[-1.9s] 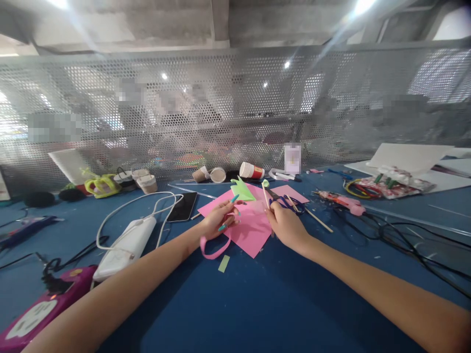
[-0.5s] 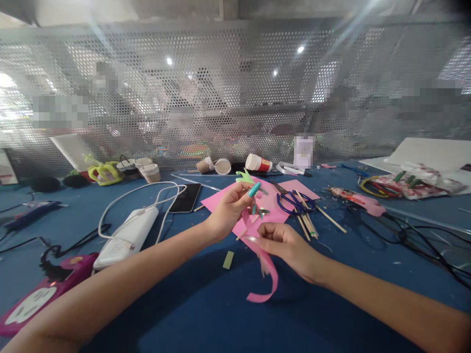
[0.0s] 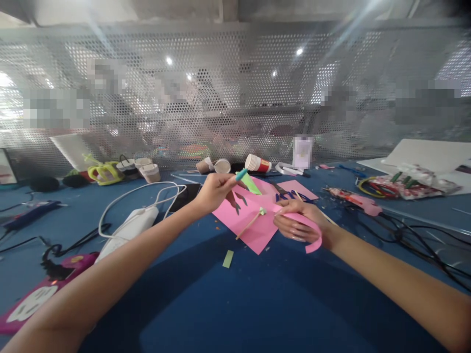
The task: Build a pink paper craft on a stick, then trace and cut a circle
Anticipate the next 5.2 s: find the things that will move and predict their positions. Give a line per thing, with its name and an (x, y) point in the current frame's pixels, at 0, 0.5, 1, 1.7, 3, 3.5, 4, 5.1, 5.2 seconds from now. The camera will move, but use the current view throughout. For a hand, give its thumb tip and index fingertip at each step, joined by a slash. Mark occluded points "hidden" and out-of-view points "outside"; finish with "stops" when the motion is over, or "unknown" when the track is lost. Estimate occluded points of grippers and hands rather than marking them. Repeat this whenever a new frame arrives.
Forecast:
pink paper strip: (303, 220) (297, 212) (240, 180) (252, 179) (256, 176) (278, 160) (273, 171) (285, 204) (286, 204)
left hand: (241, 179)/(245, 185) (230, 165)/(250, 174) (198, 147)/(211, 158) (211, 155)/(213, 159) (216, 160)/(227, 156) (236, 177)/(239, 170) (245, 199)/(240, 178) (254, 214)/(258, 203) (242, 197)/(255, 202)
right hand: (279, 214)/(294, 220) (284, 207)/(279, 209) (280, 194)/(284, 203) (285, 193)/(303, 203) (280, 191)/(300, 203) (290, 182)/(296, 198) (287, 188)/(289, 191) (272, 202)/(269, 197) (272, 202)/(271, 197)

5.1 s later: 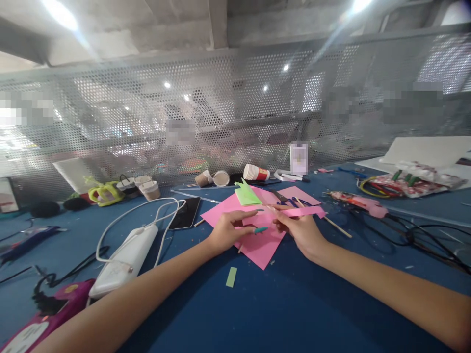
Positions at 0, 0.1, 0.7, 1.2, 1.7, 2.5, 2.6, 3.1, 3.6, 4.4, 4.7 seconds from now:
pink paper strip: (287, 213) (289, 213) (289, 213) (293, 215) (297, 239) (295, 243) (294, 243) (290, 243) (289, 242) (280, 227) (282, 225)
left hand: (256, 226)/(259, 213) (243, 209)/(257, 213) (247, 217)/(254, 213) (248, 213)/(250, 207) (250, 213)/(249, 205) (249, 212)/(247, 201) (251, 213)/(249, 201) (253, 213)/(254, 204) (250, 212)/(250, 203) (242, 206)/(248, 200) (247, 211)/(247, 198)

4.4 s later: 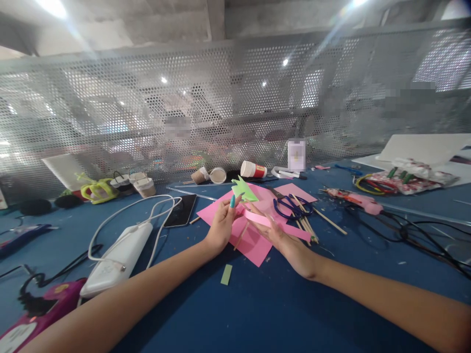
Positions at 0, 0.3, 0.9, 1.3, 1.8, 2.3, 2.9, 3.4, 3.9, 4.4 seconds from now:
pink paper strip: (275, 225) (277, 223) (276, 210) (274, 202) (267, 251) (248, 264) (276, 261) (282, 268) (280, 270) (291, 270)
left hand: (237, 204)/(243, 198) (242, 208)/(243, 196) (245, 210)/(246, 201) (243, 207)/(244, 200) (247, 214)/(251, 203) (252, 215)/(254, 217) (258, 234)/(258, 202) (259, 238)/(269, 214) (258, 240)/(275, 224) (261, 245)/(263, 210)
right hand: (271, 219)/(248, 204) (269, 217)/(249, 203) (271, 219)/(245, 220) (302, 189)/(271, 196) (263, 210)/(265, 213) (251, 224)/(261, 211) (257, 213)/(260, 212) (254, 233)/(254, 219) (256, 223)/(257, 222) (252, 238)/(246, 223)

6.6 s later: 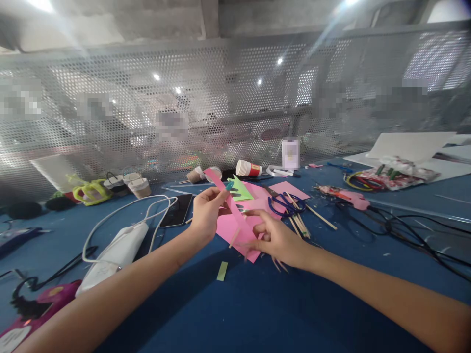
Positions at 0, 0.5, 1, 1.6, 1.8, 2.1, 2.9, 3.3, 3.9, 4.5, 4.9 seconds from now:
pink paper strip: (233, 207) (227, 197) (254, 209) (252, 208) (250, 206) (252, 213) (224, 245) (204, 251) (236, 221) (237, 225) (227, 230)
left hand: (232, 189)/(226, 196) (219, 179)/(214, 186) (223, 194)/(210, 173) (248, 212)/(252, 218) (246, 213)/(249, 216) (246, 222)/(247, 223) (231, 225)/(233, 234) (215, 213)/(220, 214) (230, 228)/(238, 220) (242, 236)/(244, 251) (219, 216)/(226, 227)
right hand: (243, 245)/(241, 219) (245, 234)/(248, 219) (258, 207)/(253, 210) (259, 206)/(255, 208) (260, 211)/(258, 209) (255, 212)/(252, 208) (233, 222)/(234, 197) (224, 237)/(226, 214) (239, 210)/(234, 198) (236, 214)/(237, 194) (232, 223)/(224, 204)

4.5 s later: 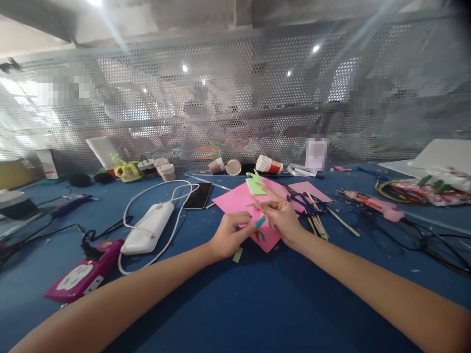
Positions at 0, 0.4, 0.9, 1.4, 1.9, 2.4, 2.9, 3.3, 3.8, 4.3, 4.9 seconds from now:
pink paper strip: (255, 214) (245, 217) (246, 213) (242, 205) (252, 212) (251, 206) (255, 205) (252, 206) (248, 213) (251, 209) (255, 207)
left hand: (260, 224)/(259, 238) (238, 203)/(244, 214) (230, 198)/(236, 198) (233, 198)/(247, 198) (243, 222)/(255, 208) (246, 214)/(251, 216) (252, 217)/(254, 224) (250, 207)/(250, 214) (254, 215)/(250, 226) (235, 198)/(250, 204) (249, 213)/(250, 216)
right hand: (256, 204)/(257, 186) (250, 211)/(244, 193) (242, 224)/(242, 205) (245, 219)/(245, 202) (251, 213)/(251, 204) (256, 202)/(255, 196) (257, 198)/(256, 185) (260, 209)/(257, 183) (254, 215)/(249, 197) (251, 217)/(248, 198) (261, 204)/(251, 192)

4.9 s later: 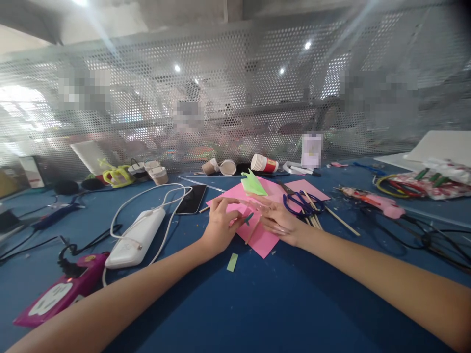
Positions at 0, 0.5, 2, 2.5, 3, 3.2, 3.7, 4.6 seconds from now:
pink paper strip: (250, 211) (245, 216) (242, 223) (243, 233) (248, 215) (252, 214) (242, 224) (241, 224)
left hand: (244, 216)/(245, 220) (245, 213)/(243, 226) (244, 215)/(235, 226) (246, 227)/(238, 235) (242, 225)/(254, 215) (248, 229)/(254, 222) (247, 231)/(240, 221) (240, 217)/(244, 217)
right hand: (256, 207)/(245, 194) (250, 227)/(248, 189) (240, 236)/(239, 203) (241, 238)/(234, 211) (251, 213)/(248, 208) (252, 209)/(247, 205) (243, 221)/(242, 226) (258, 207)/(244, 216)

